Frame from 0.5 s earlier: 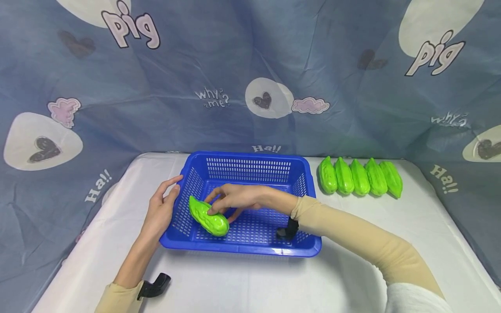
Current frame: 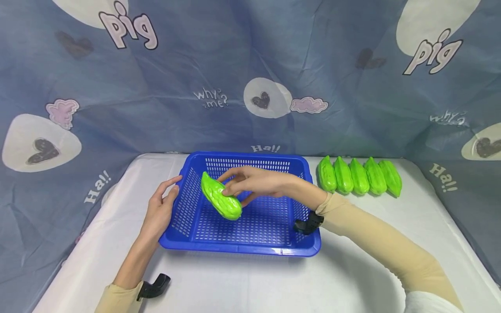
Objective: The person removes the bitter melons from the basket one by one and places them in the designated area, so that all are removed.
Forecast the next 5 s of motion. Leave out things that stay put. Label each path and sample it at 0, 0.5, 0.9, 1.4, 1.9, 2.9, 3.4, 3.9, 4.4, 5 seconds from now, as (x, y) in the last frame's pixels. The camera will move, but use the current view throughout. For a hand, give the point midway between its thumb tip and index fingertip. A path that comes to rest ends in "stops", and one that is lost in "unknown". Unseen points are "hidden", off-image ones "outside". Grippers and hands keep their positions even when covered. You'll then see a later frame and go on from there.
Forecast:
green bitter melon: (222, 197) (252, 185) (277, 178) (310, 178) (325, 183) (335, 207) (336, 214) stops
right hand: (217, 188) (248, 175) (275, 167) (308, 167) (327, 176) (336, 199) (336, 204) stops

